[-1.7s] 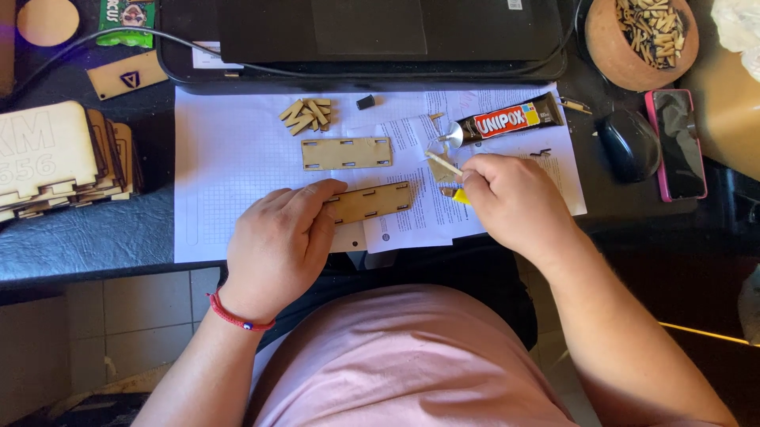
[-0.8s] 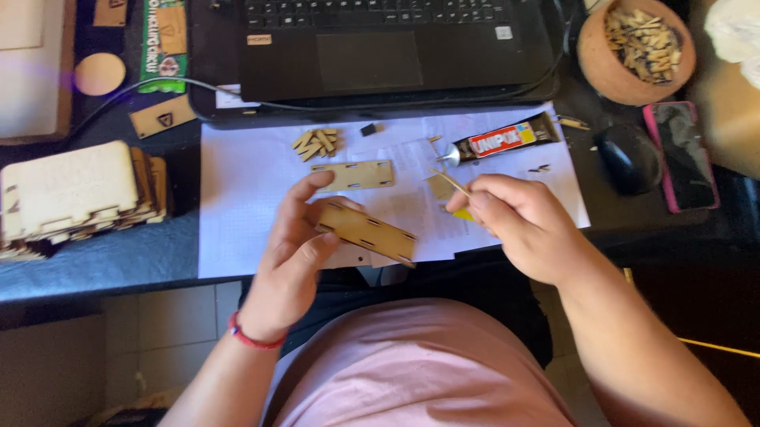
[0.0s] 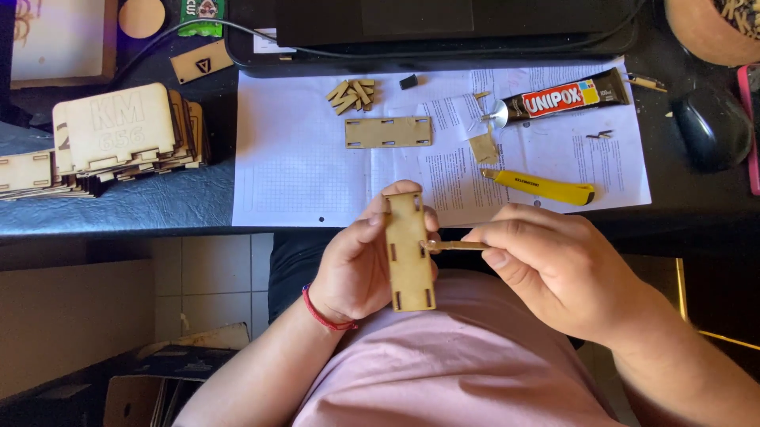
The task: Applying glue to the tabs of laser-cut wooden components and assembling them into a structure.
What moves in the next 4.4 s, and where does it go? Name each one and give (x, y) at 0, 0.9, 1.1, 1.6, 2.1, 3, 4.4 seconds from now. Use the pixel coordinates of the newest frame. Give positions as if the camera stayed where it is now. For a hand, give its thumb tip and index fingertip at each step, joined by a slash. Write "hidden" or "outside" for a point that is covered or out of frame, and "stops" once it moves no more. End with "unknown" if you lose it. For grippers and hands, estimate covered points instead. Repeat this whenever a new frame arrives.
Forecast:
slotted wooden plate, darker brown: (408, 251) (427, 254) (425, 258) (425, 260) (413, 250) (415, 253) (422, 253)
thin wooden glue stick: (467, 246) (474, 217) (473, 224) (465, 221) (474, 233) (469, 213) (478, 251)
left hand: (381, 221)/(416, 189) (398, 256)/(447, 246) (391, 271)/(439, 264) (392, 269)/(437, 267) (385, 268)/(426, 255) (388, 265)/(425, 254) (396, 264)/(432, 255)
right hand: (489, 251)/(477, 237) (487, 225)/(461, 235) (486, 232)/(460, 235) (479, 226)/(461, 235) (493, 235)/(478, 225) (490, 216)/(491, 204) (499, 256)/(496, 248)

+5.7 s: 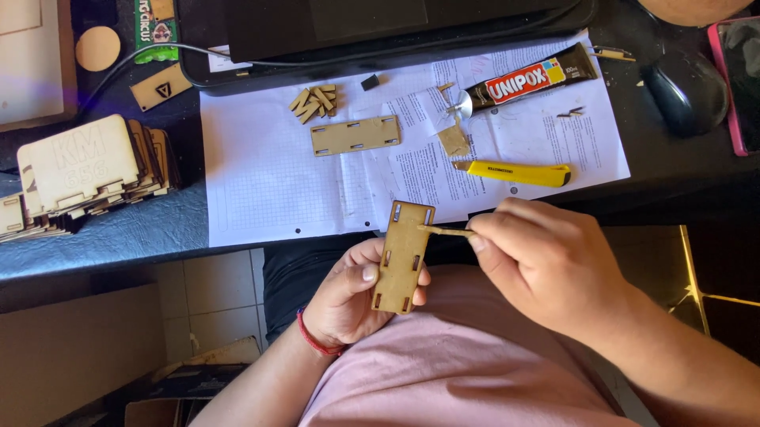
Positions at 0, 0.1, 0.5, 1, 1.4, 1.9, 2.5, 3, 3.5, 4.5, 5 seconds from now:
slotted wooden plate, darker brown: (403, 257) (402, 256) (403, 263) (402, 257) (404, 260) (408, 263) (410, 264) (408, 263) (412, 273) (414, 277) (418, 278)
thin wooden glue stick: (454, 232) (451, 249) (450, 231) (448, 246) (453, 204) (455, 223) (449, 212) (461, 203) (461, 234) (487, 235) (492, 236)
left hand: (375, 271)/(412, 262) (374, 268)/(410, 259) (375, 275)/(414, 265) (371, 268)/(412, 259) (373, 270)/(409, 262) (375, 273)/(412, 266) (379, 275)/(414, 268) (376, 270)/(412, 266) (385, 278)/(410, 275) (384, 277)/(405, 276) (389, 282)/(407, 279)
right hand: (478, 233)/(478, 237) (474, 246)/(471, 247) (469, 226)/(469, 227) (474, 239)/(472, 244) (480, 199)/(479, 208) (476, 222)/(474, 214) (471, 213)/(479, 218) (493, 206)/(490, 203) (523, 198)/(512, 212) (529, 195)/(497, 200) (528, 193)/(505, 204)

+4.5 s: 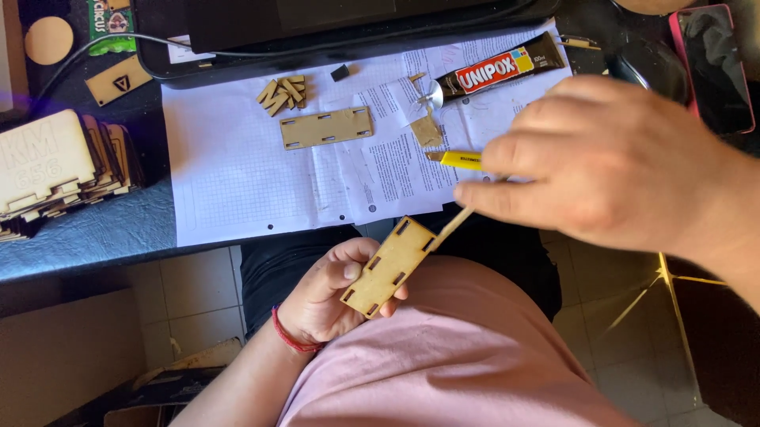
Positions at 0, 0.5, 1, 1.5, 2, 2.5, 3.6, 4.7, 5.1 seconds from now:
slotted wooden plate, darker brown: (389, 268) (394, 269) (394, 267) (394, 266) (379, 266) (378, 253) (322, 184) (338, 167) (338, 167)
thin wooden glue stick: (456, 222) (461, 222) (463, 211) (453, 216) (423, 277) (490, 217) (416, 188) (497, 123) (442, 126)
left hand: (359, 269)/(382, 268) (365, 274)/(384, 270) (363, 270)/(383, 268) (364, 270)/(381, 266) (348, 270)/(374, 263) (347, 264)/(373, 248) (334, 205)/(303, 166) (253, 184)/(275, 208) (270, 134)/(266, 141)
right hand: (496, 180)/(465, 187) (495, 179)/(473, 190) (498, 168)/(479, 175) (481, 200)/(469, 195) (448, 274)/(447, 263) (518, 217)/(511, 201) (430, 204)/(418, 226) (520, 134)/(508, 133) (461, 141)/(452, 122)

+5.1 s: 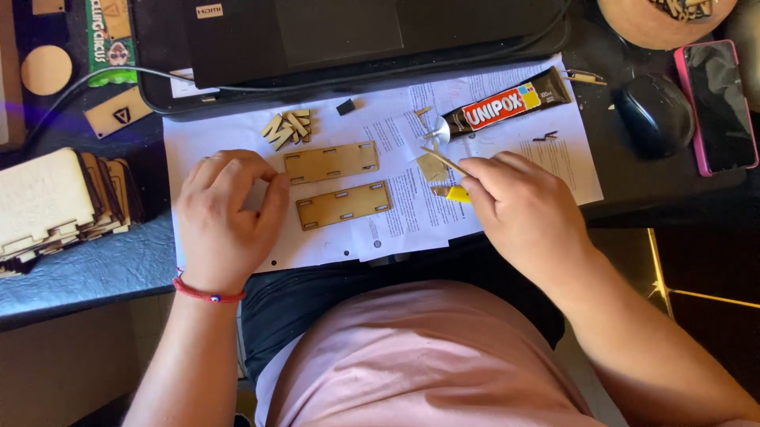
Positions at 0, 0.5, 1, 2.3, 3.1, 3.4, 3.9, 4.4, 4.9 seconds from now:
thin wooden glue stick: (450, 165) (438, 160) (448, 147) (380, 199) (381, 194) (396, 190) (388, 193) (348, 217) (347, 223)
left hand: (275, 174)/(271, 181) (292, 232)/(282, 187) (302, 235)/(286, 193) (300, 232)/(291, 194) stops
right hand: (469, 181)/(460, 162) (463, 171)/(452, 167) (466, 164)/(453, 164) (396, 197)/(388, 196) (404, 189)/(401, 188) (420, 183)/(414, 187) (414, 188)/(410, 192) (375, 214)/(370, 223) (377, 238)/(361, 231)

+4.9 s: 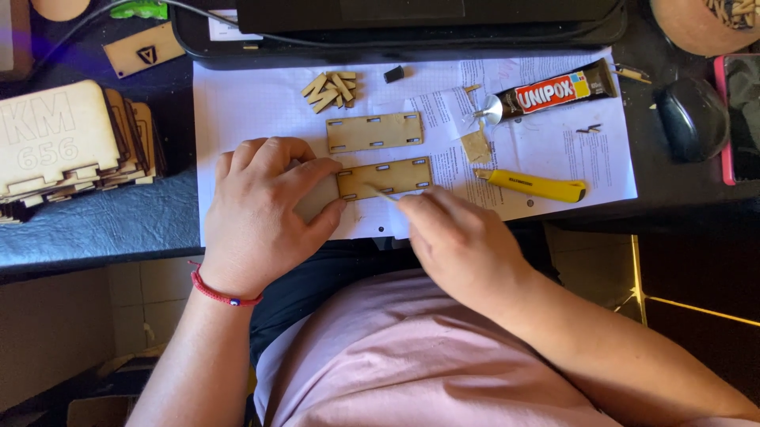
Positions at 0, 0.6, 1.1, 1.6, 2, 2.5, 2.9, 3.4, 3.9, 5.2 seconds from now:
slotted wooden plate, paler tan: (374, 132) (374, 132) (374, 132) (374, 132) (374, 132) (374, 132) (374, 132) (378, 134) (394, 141) (392, 177)
thin wooden glue stick: (388, 198) (421, 184) (441, 177) (454, 172) (451, 175) (514, 165) (521, 137) (512, 143) hidden (535, 150)
left hand: (340, 204)/(335, 166) (341, 205)/(334, 165) (340, 205)/(334, 168) (340, 205)/(334, 168) (340, 203)/(335, 166) (318, 204)/(336, 166) (330, 198)/(338, 165) (341, 156)/(334, 120) (345, 145)/(337, 148) (353, 203)/(340, 169)
right hand: (418, 216)/(405, 207) (450, 203)/(443, 196) (472, 192)/(462, 190) (483, 183)/(476, 180) (486, 183)/(473, 182) (547, 177)/(534, 171) (539, 142)/(533, 138) (527, 142)/(524, 142) (436, 159)/(427, 121) (433, 182)/(424, 163)

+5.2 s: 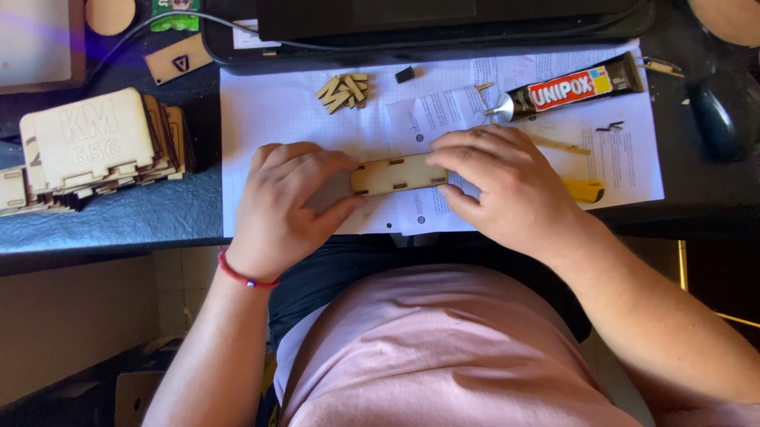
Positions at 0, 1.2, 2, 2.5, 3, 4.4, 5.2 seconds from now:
slotted wooden plate, paler tan: (399, 174) (431, 251) (421, 291) (425, 296) (426, 302) (435, 282) (401, 177)
left hand: (361, 199)/(349, 166) (388, 284)/(354, 278) (393, 330)/(440, 270) (398, 327)/(386, 303) (404, 330)/(378, 316) (435, 298)/(388, 299) (373, 203)/(367, 158)
right hand: (440, 180)/(430, 161) (455, 259)/(469, 205) (437, 291)/(433, 256) (451, 287)/(448, 261) (450, 298)/(450, 263) (442, 286)/(443, 262) (432, 190)/(431, 156)

